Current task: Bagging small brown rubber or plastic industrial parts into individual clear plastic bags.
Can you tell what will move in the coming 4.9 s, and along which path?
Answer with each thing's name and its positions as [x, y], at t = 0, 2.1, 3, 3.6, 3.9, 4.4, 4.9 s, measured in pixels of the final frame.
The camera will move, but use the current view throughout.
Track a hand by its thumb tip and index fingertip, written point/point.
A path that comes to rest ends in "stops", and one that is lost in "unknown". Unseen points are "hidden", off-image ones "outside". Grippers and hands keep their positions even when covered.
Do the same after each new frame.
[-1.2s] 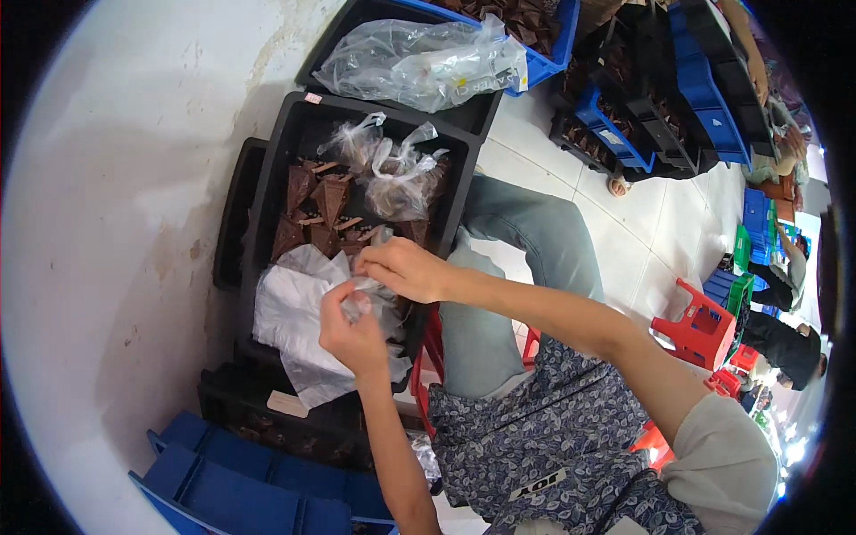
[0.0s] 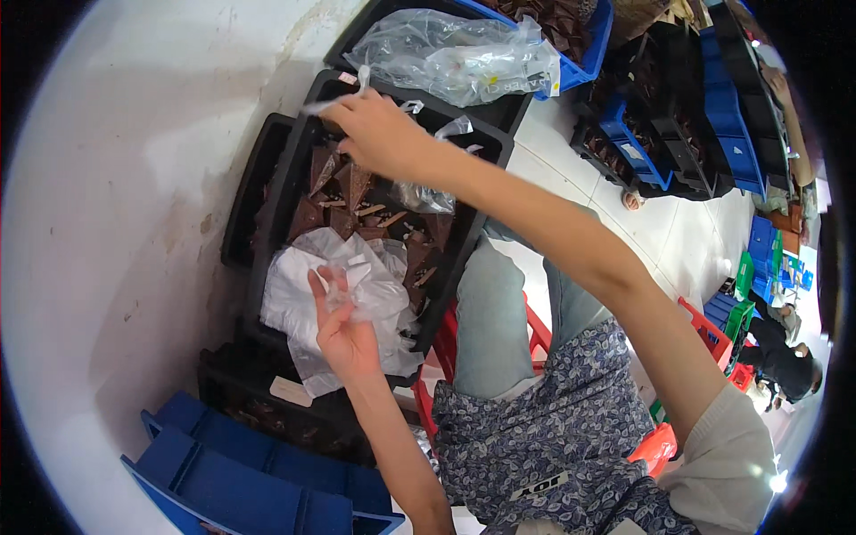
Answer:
knotted clear bag of brown parts: [345, 103] [341, 134] stops
clear plastic bag: hidden [360, 271] [363, 276] [366, 261] [366, 280] [360, 297] [363, 267]
bunch of brown triangular parts: [322, 167] [316, 170] [414, 232] [406, 229] [354, 251] [344, 277] [361, 265]
left hand: [346, 308]/[313, 269] [329, 286]/[344, 278] [335, 289]/[334, 280] [331, 283]/[343, 299] [335, 285]/[342, 284] [326, 296]/[313, 278] [364, 284]/[343, 275]
right hand: [339, 139]/[339, 121] [322, 185]/[306, 158] [411, 222]/[388, 235] [378, 239]/[381, 225] [349, 272]/[340, 233] [364, 287]/[340, 260] [388, 236]/[387, 217]

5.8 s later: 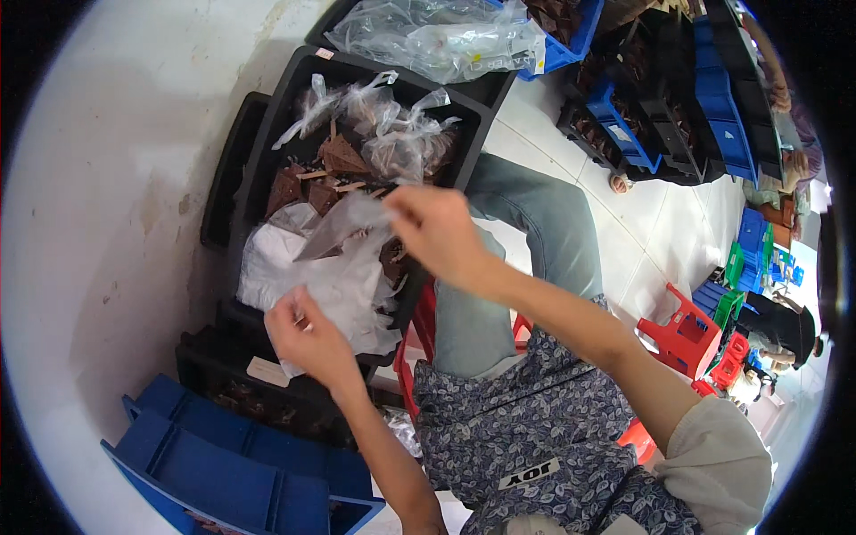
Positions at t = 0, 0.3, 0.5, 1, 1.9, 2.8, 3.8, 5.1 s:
clear plastic bag: [344, 247] [354, 264] [391, 219] [385, 263] [378, 262] [320, 90] stops
bunch of brown triangular parts: [334, 241] [354, 274] [367, 272] [388, 268] hidden [322, 98] stops
clear plastic bag: hidden hidden hidden hidden hidden [336, 258] [397, 165] [337, 227]
left hand: [302, 290]/[303, 296] [360, 293]/[348, 294] [392, 267]/[384, 256] [370, 246]/[376, 238] [356, 257]/[349, 257] [343, 275]/[326, 262] [346, 267]/[314, 249] [336, 247]/[344, 246]
right hand: [394, 220]/[394, 206] [386, 245]/[379, 233] [379, 281]/[364, 269] [382, 250]/[381, 240] [362, 238]/[368, 239] [349, 253]/[347, 230] [411, 147]/[398, 162] [355, 247]/[356, 242]

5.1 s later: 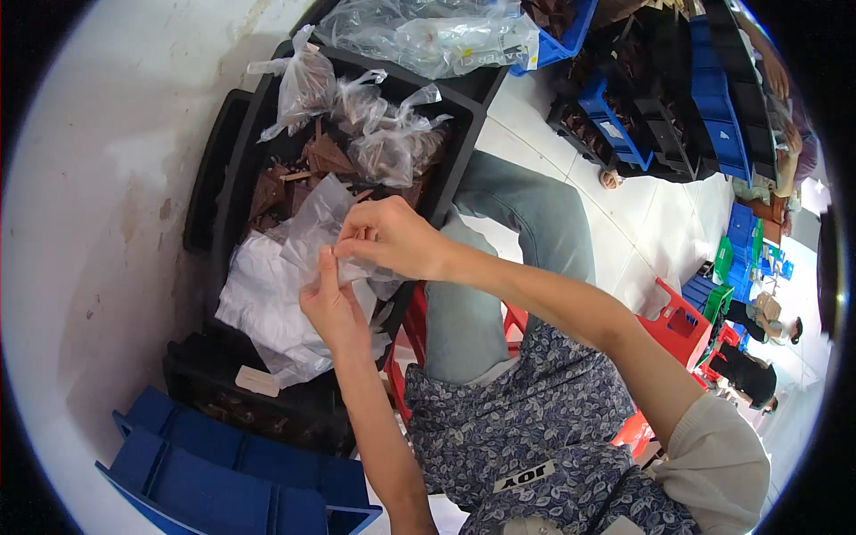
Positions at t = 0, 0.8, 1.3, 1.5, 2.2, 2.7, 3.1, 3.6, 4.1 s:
clear plastic bag: [325, 230] [322, 252] [312, 268] [316, 265] [320, 257] [347, 298] [352, 272] [347, 279] [346, 277]
bunch of brown triangular parts: [326, 154] [314, 154] [328, 258] [335, 256] [326, 242] hidden hidden hidden hidden
left hand: [324, 251]/[332, 249] [269, 281]/[292, 263] [272, 278]/[278, 261] [289, 267]/[290, 262] [279, 277]/[285, 279] [352, 283]/[330, 249] [348, 261]/[342, 247] [352, 272]/[337, 255] [337, 275]/[328, 271]
right hand: [344, 252]/[345, 246] [325, 178]/[324, 134] [368, 277]/[339, 267] [384, 272]/[354, 262] [385, 271]/[384, 263] [353, 286]/[339, 278] [363, 253]/[350, 243] [352, 256]/[332, 243] [337, 264]/[330, 258]

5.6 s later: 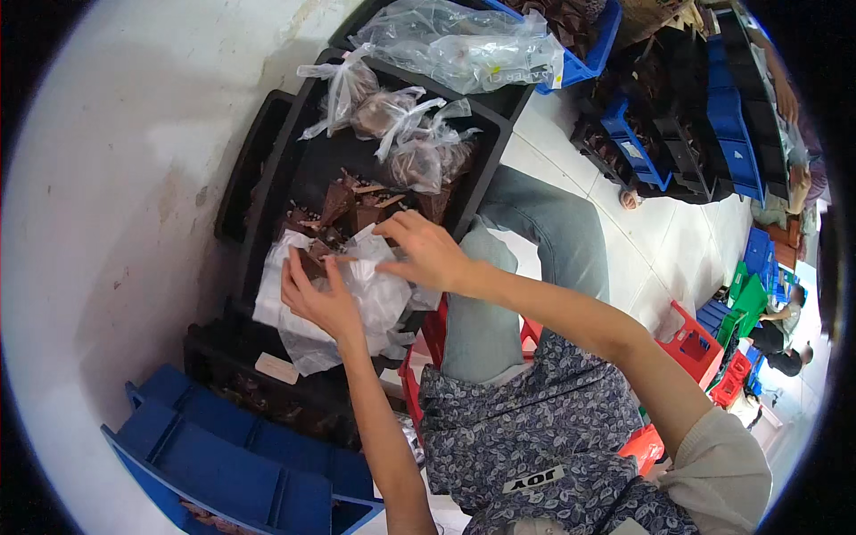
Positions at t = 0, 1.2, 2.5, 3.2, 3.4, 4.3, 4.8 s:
clear plastic bag: [364, 267] [391, 226] [383, 263] [370, 296] [370, 286] [378, 261] [396, 270]
bunch of brown triangular parts: [313, 257] [319, 236] [319, 236] [364, 265] [357, 293] [382, 260] [397, 268]
left hand: [333, 256]/[291, 250] [402, 278]/[398, 262] [344, 295]/[348, 297] [318, 296]/[355, 269] [310, 303]/[345, 263] [335, 281]/[323, 269] [354, 295]/[348, 300]
right hand: [384, 254]/[383, 244] [437, 261]/[438, 239] [401, 210]/[404, 213] [368, 289]/[355, 247] [388, 265]/[394, 231] [413, 221]/[416, 220] [427, 249]/[422, 202]

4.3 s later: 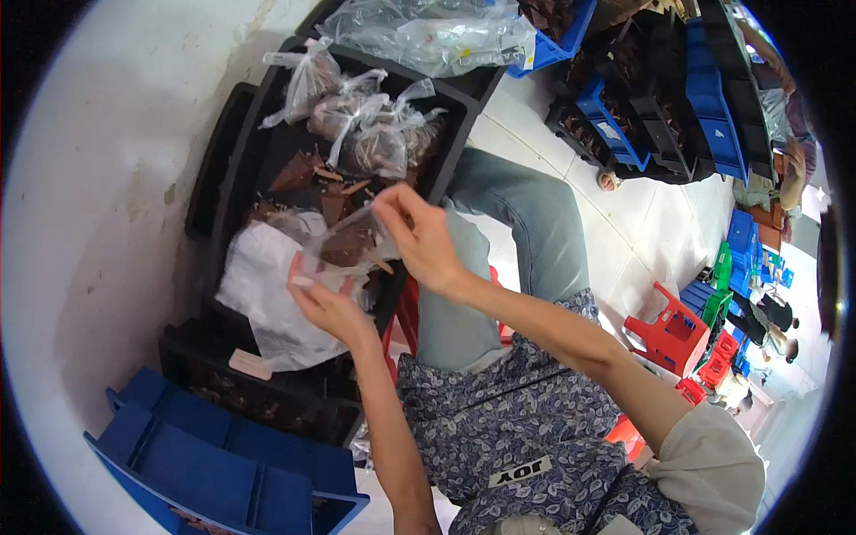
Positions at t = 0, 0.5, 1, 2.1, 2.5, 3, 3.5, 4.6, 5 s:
clear plastic bag: [348, 247] [365, 256] [374, 250] [346, 261] [338, 263] [333, 238] [301, 134] stops
bunch of brown triangular parts: [350, 246] [364, 253] hidden hidden hidden hidden [305, 135] stops
clear plastic bag: hidden hidden hidden hidden hidden hidden hidden [383, 188] [347, 239]
left hand: [304, 270]/[293, 259] [322, 283]/[316, 288] [379, 255]/[363, 226] [327, 265]/[309, 234] [320, 267]/[314, 252] [316, 269]/[312, 266] [299, 272]/[291, 271] [341, 220]/[348, 228] [355, 253]/[341, 254]
right hand: [380, 204]/[384, 204] [393, 230]/[386, 182] [385, 248]/[352, 231] [341, 259]/[333, 249] [323, 245]/[325, 251] [345, 181]/[345, 196] [309, 225]/[312, 204] [416, 153]/[431, 140] [355, 201]/[360, 212]

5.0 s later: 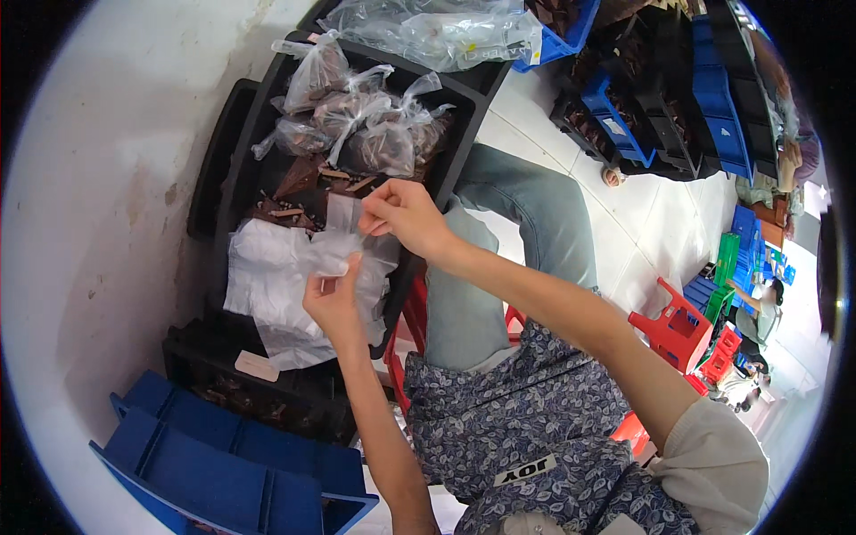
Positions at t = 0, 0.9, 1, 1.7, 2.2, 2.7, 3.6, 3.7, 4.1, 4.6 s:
clear plastic bag: [350, 241] [343, 251] [347, 261] [345, 260] [345, 232] [355, 266] [369, 265] [363, 263] [356, 255] [354, 250]
bunch of brown triangular parts: [298, 177] [298, 177] [288, 179] [328, 256] [345, 240] hidden hidden hidden hidden hidden
left hand: [359, 255]/[345, 256] [319, 269]/[321, 257] [340, 263]/[342, 255] [286, 281]/[310, 238] [296, 278]/[294, 265] [370, 279]/[355, 250] [367, 262]/[359, 247] [359, 259]/[352, 251] [329, 285]/[322, 277] [332, 286]/[326, 279]
right hand: [358, 202]/[364, 213] [328, 178]/[334, 168] [295, 186]/[288, 174] [373, 236]/[378, 203] [405, 193]/[391, 199] [373, 275]/[360, 263] [373, 237]/[369, 245] [367, 239]/[366, 246] [382, 196]/[386, 195] [376, 228]/[370, 218]

